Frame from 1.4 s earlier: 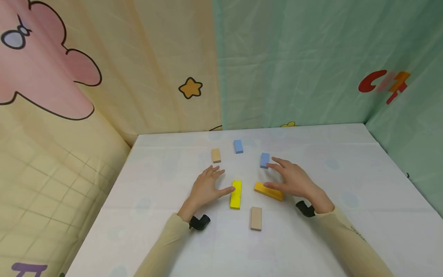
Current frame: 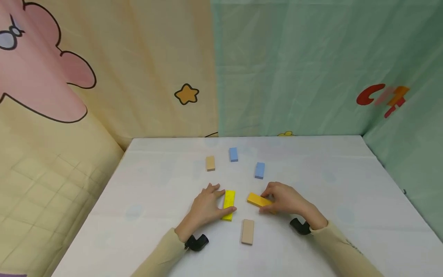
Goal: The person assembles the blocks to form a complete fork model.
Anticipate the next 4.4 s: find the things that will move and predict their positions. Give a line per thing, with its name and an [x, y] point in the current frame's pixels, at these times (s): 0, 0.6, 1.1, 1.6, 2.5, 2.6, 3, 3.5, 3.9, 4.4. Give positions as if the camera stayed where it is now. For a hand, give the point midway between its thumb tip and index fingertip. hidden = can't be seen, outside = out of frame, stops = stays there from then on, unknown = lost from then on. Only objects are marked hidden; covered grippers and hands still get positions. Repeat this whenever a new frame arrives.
long yellow block: [228, 205] [228, 205] [226, 200] [226, 197] [228, 195] [228, 196] [228, 197] [237, 193] stops
long orange block: [261, 202] [261, 202] [259, 202] [262, 200] [261, 195] [261, 194] [262, 189] [262, 183] stops
left hand: [228, 201] [228, 203] [225, 202] [223, 199] [225, 200] [225, 200] [226, 198] [235, 196] [237, 195] [235, 192]
right hand: [260, 207] [261, 208] [260, 206] [263, 202] [263, 196] [263, 196] [264, 191] [263, 184] stops

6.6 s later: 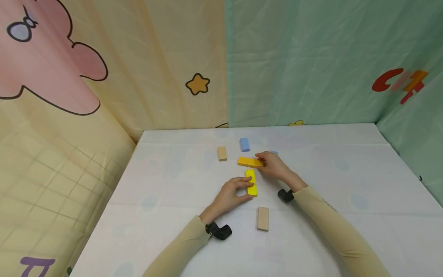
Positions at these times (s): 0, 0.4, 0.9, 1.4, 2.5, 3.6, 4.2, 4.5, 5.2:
right hand: [256, 164] [255, 166] [255, 167] [255, 167] [255, 168] [267, 202] [268, 229] [266, 229] [262, 218]

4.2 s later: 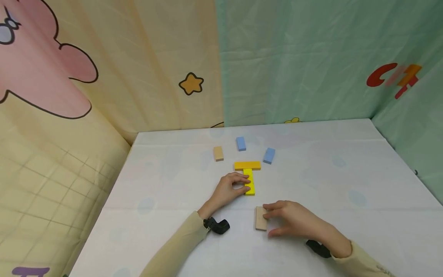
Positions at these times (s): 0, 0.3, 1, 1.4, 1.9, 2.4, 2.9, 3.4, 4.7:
wide natural wood block: [261, 219] [261, 218] [257, 211] [257, 210] [255, 209] [253, 205] stops
left hand: [249, 187] [249, 187] [249, 186] [249, 186] [249, 186] [249, 186] [249, 186] [249, 186] [250, 199]
right hand: [266, 229] [264, 230] [259, 218] [259, 217] [257, 215] [255, 213] [253, 212] [253, 212] [256, 207]

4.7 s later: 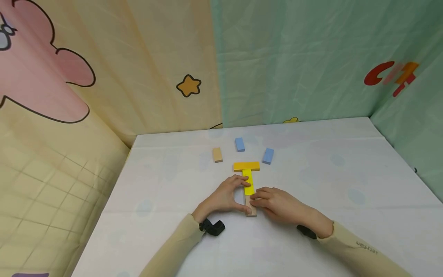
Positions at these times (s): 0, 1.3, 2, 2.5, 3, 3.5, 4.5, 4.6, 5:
small blue block: [268, 156] [268, 156] [268, 156] [268, 156] [266, 159] [266, 157] [260, 155] stops
right hand: [255, 208] [255, 203] [260, 181] [267, 164] [269, 163] [268, 161] [260, 155] stops

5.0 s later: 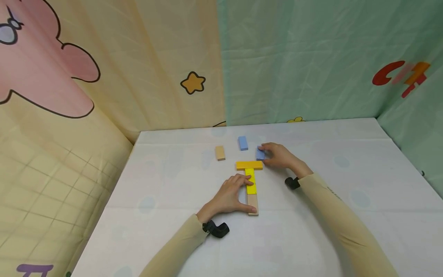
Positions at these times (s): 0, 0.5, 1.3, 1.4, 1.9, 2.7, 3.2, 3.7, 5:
right hand: [261, 155] [259, 156] [258, 157] [259, 157] [258, 156] [259, 157] [263, 155] [251, 146] [250, 155]

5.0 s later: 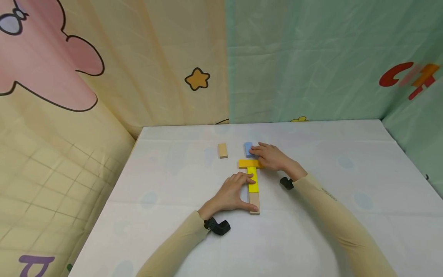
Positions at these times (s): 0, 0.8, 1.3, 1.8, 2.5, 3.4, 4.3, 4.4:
right hand: [253, 154] [253, 158] [253, 159] [253, 160] [253, 160] [251, 163] [251, 169] [251, 169]

